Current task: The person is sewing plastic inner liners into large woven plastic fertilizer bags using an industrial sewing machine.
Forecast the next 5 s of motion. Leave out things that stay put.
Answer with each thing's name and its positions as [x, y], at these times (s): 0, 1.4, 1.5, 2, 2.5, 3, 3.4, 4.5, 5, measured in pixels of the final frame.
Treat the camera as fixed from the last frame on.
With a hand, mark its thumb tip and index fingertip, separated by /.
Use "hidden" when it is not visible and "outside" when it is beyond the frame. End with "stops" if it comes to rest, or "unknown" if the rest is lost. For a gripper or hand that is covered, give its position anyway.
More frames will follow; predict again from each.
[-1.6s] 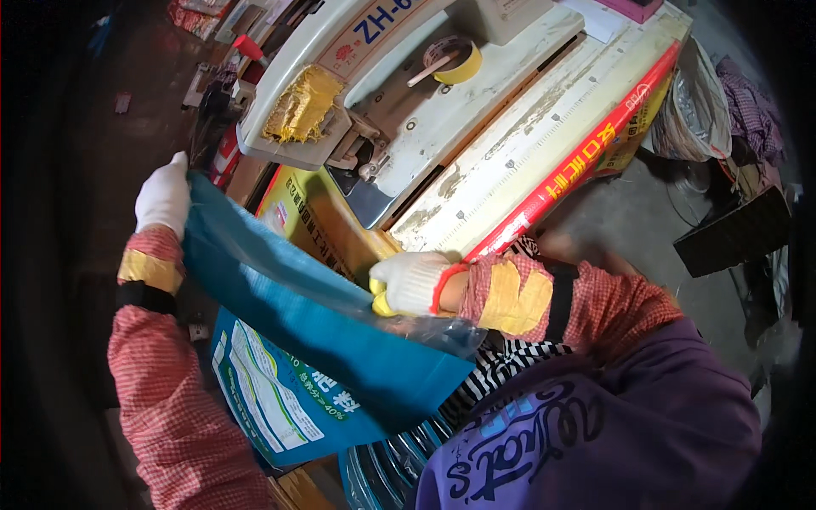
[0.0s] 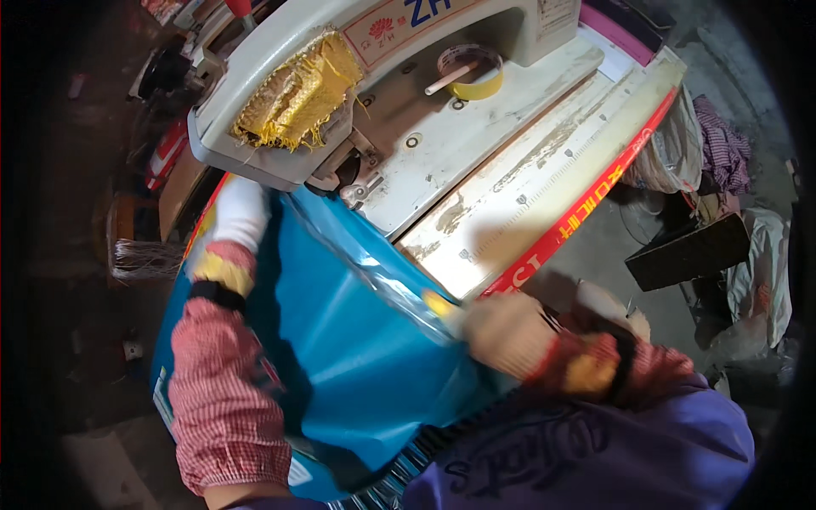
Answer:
blue woven fertilizer bag with clear liner: [334, 351] [261, 339] [216, 301] [264, 324] [255, 347] [263, 346] [268, 357] [251, 323] [244, 338]
left hand: [261, 184]/[259, 180] [405, 366]/[385, 263] [465, 314]/[417, 211] [447, 398]/[467, 324] [390, 491]/[298, 481] [472, 469]/[455, 466] [459, 462]/[428, 452] [452, 444]/[424, 437] [448, 440]/[410, 441]
right hand: [440, 332]/[463, 319] [340, 244]/[336, 236] [343, 239]/[340, 230] [335, 237]/[333, 229] [325, 244]/[323, 238] [383, 375]/[378, 360] [346, 273]/[364, 221] [371, 302]/[369, 279] [346, 247]/[344, 262]

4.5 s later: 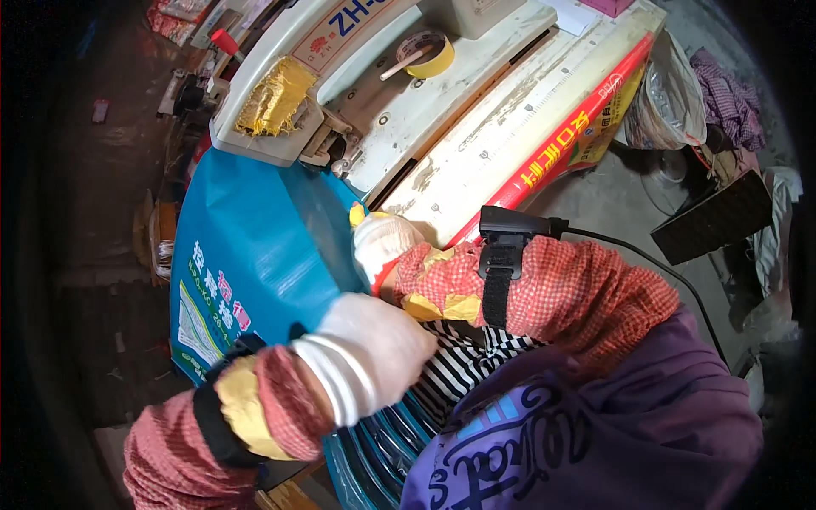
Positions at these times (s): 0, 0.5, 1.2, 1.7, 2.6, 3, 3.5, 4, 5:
blue woven fertilizer bag with clear liner: [261, 261] [249, 264] [256, 262] [276, 289] [288, 290] [315, 315] [271, 286] [270, 291] [197, 252]
left hand: [410, 370]/[385, 359] [400, 360]/[366, 356] [344, 363]/[293, 346] [365, 423]/[313, 409] [483, 386]/[478, 373] [356, 189]/[348, 197] [379, 283]/[375, 269] [459, 380]/[438, 373] [307, 190]/[301, 189]
right hand: [373, 257]/[373, 238] [343, 205]/[342, 218] [341, 265]/[346, 255] [347, 242]/[352, 235] [349, 233]/[359, 235] [368, 223]/[356, 205] [379, 225]/[352, 186] [398, 274]/[399, 257] [337, 220]/[324, 209]

